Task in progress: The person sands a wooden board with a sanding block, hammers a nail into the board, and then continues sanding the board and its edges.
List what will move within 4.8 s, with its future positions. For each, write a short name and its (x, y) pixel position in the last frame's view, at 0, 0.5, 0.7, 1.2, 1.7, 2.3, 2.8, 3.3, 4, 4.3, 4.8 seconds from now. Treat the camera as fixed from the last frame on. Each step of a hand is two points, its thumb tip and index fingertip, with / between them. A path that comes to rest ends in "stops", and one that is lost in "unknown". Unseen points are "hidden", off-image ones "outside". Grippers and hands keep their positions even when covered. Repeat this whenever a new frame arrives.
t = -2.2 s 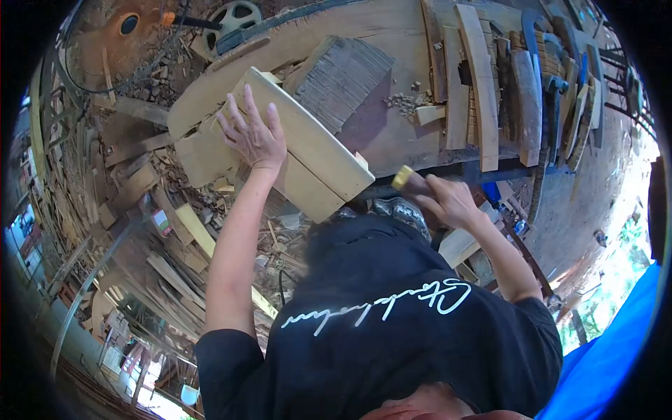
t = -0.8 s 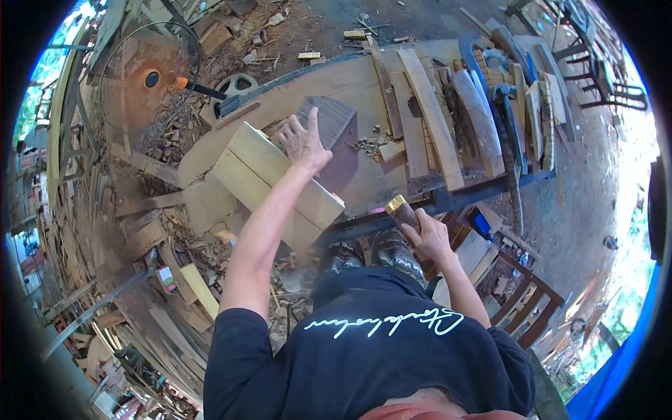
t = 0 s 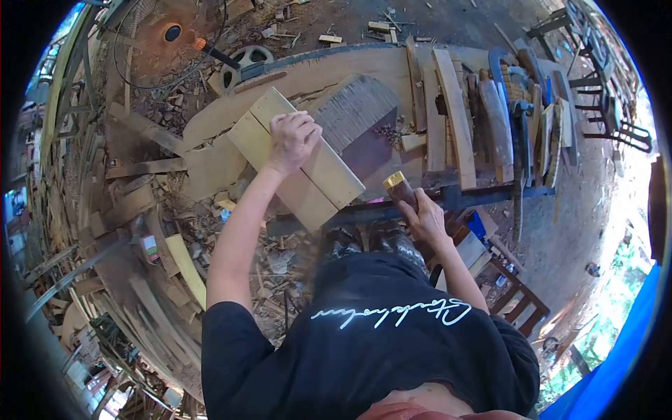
sanding block wrapped in dark sandpaper: (402, 193) (413, 197) (420, 194) (358, 156) (339, 142) (301, 99) (335, 136) (359, 159) (428, 217) (438, 229) (383, 181)
left hand: (321, 134)/(318, 132) (335, 150)/(331, 147) (336, 163)/(340, 154) (299, 125)/(276, 107) (293, 129)/(272, 112) unknown
right hand: (402, 204)/(414, 200) (412, 208)/(423, 204) (418, 203)/(427, 200) (356, 160)/(369, 157) (336, 151)/(347, 144) (306, 114)/(315, 110) (337, 149)/(342, 140) (364, 165)/(369, 160) (429, 226)/(439, 221) (438, 238)/(448, 234) (386, 188)/(394, 183)

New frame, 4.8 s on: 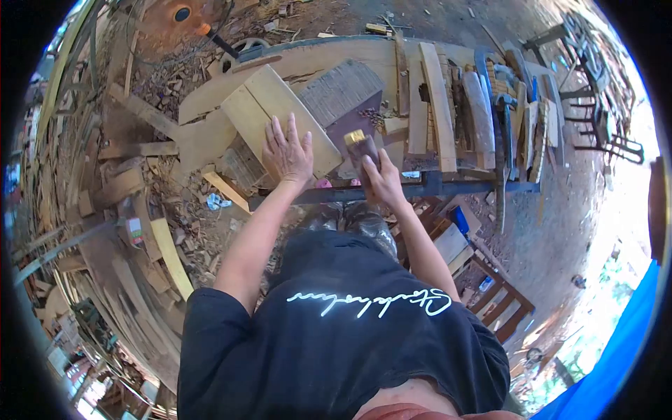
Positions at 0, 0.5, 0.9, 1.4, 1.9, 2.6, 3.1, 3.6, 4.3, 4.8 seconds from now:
pale wooden board assembly: (280, 128) (271, 123) (272, 123) (271, 123) (273, 121) (274, 118) (294, 140) (275, 148) (274, 146) (286, 120)
sanding block wrapped in dark sandpaper: (362, 153) (318, 108) (324, 114) (349, 148) (343, 140) (333, 123) (388, 215) (402, 248) (421, 144) (360, 42)
left hand: (309, 135)/(292, 114) (312, 132)/(288, 113) (311, 131)/(289, 111) (309, 131)/(290, 110) (308, 134)/(295, 112) (309, 132)/(295, 110) (320, 132)/(320, 113) (330, 136)/(305, 132) (224, 91)/(238, 117) (225, 114)/(246, 130)
right hand: (364, 159)/(373, 157) (316, 118)/(330, 110) (322, 123)/(335, 118) (346, 155)/(355, 147) (338, 153)/(350, 143) (329, 134)/(343, 125) (381, 221)/(393, 221) (395, 255)/(406, 255) (417, 149)/(425, 145) (353, 39)/(359, 41)

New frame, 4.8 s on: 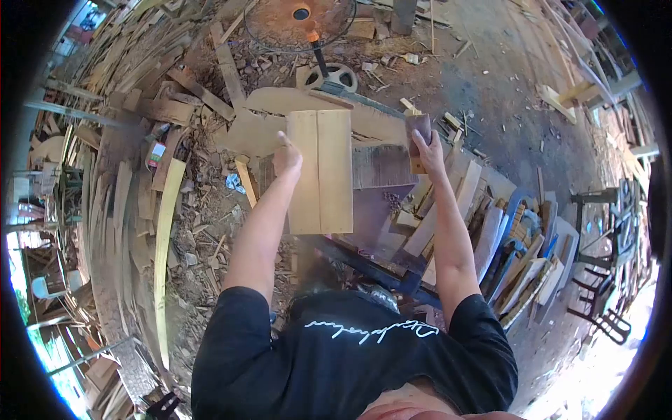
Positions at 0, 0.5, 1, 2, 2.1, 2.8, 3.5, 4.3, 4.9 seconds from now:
pale wooden board assembly: (319, 171) (309, 153) (309, 153) (332, 156) (339, 151) (361, 131) (362, 129) (360, 127) (354, 128)
sanding block wrapped in dark sandpaper: (419, 136) (423, 147) (399, 215) (408, 222) (411, 213) (404, 168) (404, 168) (396, 148) (403, 168)
large grey timber block: (370, 184) (370, 184) (352, 185) (329, 179) stops
left hand: (280, 130)/(289, 152) (259, 171)/(263, 177) (290, 103)/(283, 107) (341, 138)/(338, 127) (348, 142)/(346, 126) (378, 137)/(368, 116) stops
right hand: (414, 132)/(420, 135) (425, 139)/(424, 140) (401, 209)/(409, 211) (408, 219)/(409, 223) (412, 210)/(413, 214) (400, 162)/(407, 166) (400, 168)/(408, 170) (392, 148)/(401, 150) (398, 167)/(407, 168)

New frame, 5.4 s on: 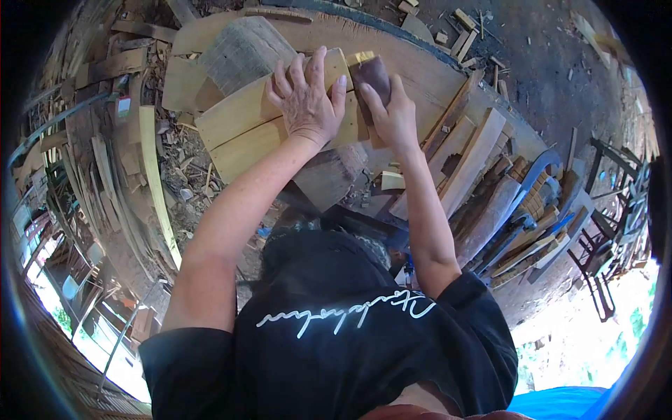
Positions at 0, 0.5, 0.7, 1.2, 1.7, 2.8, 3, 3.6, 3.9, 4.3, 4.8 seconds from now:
sanding block wrapped in dark sandpaper: (372, 86) (384, 140) (372, 89) (385, 137) (381, 109) (372, 90) (383, 132) (378, 100) (374, 94) (379, 106) (382, 132)
right hand: (365, 88)/(381, 87) (376, 141)/(392, 135) (369, 92)/(387, 94) (379, 135)/(389, 127) (373, 109)/(389, 110) (367, 91)/(383, 89) (375, 129)/(388, 123) (371, 103)/(385, 97) (369, 104)/(386, 106) (371, 114)/(388, 109) (371, 138)/(391, 135)

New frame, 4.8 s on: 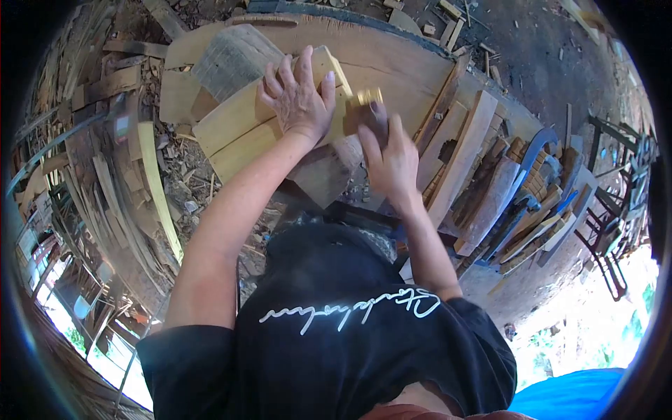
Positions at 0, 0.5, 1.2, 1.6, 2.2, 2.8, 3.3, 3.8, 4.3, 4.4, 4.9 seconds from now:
pale wooden board assembly: (272, 115) (272, 118) (275, 117) (280, 111) (287, 111) (287, 130) (282, 131) (278, 128) (275, 121) stops
sanding block wrapped in dark sandpaper: (373, 123) (361, 83) (363, 85) (368, 92) (376, 111) (411, 212) (421, 221) (384, 150) (378, 129) (370, 99) (368, 99)
left hand: (331, 80)/(308, 52) (331, 77)/(308, 48) (332, 76)/(309, 48) (333, 78)/(310, 48) (334, 82)/(308, 50) (360, 124)/(362, 97) (363, 136)/(365, 130) (339, 85)/(314, 57) stops
right hand: (363, 129)/(382, 124) (358, 92)/(376, 86) (360, 95)/(379, 93) (363, 101)/(379, 101) (367, 115)/(381, 110) (406, 224)/(414, 217) (416, 230)/(426, 223) (380, 152)/(385, 147) (372, 129)/(386, 118) (366, 103)/(380, 94) (362, 103)/(376, 99)

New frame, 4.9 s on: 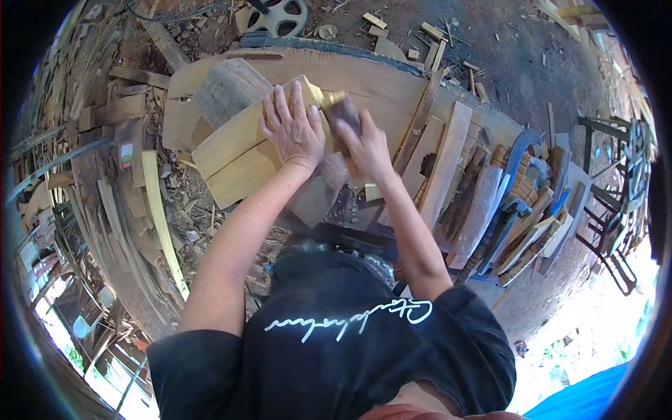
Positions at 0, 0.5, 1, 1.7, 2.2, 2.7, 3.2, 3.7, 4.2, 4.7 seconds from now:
sanding block wrapped in dark sandpaper: (343, 120) (346, 122) (320, 77) (385, 172) (350, 132) (349, 133) (341, 110) (353, 150) (340, 113) (352, 139)
right hand: (337, 124)/(352, 120) (339, 123)/(353, 122) (316, 71)/(326, 68) (380, 174)/(391, 173) (341, 136)/(358, 128) (341, 128)/(355, 120) (335, 111)/(348, 105) (347, 148)/(360, 137) (337, 114)/(352, 110) (345, 136)/(357, 131)

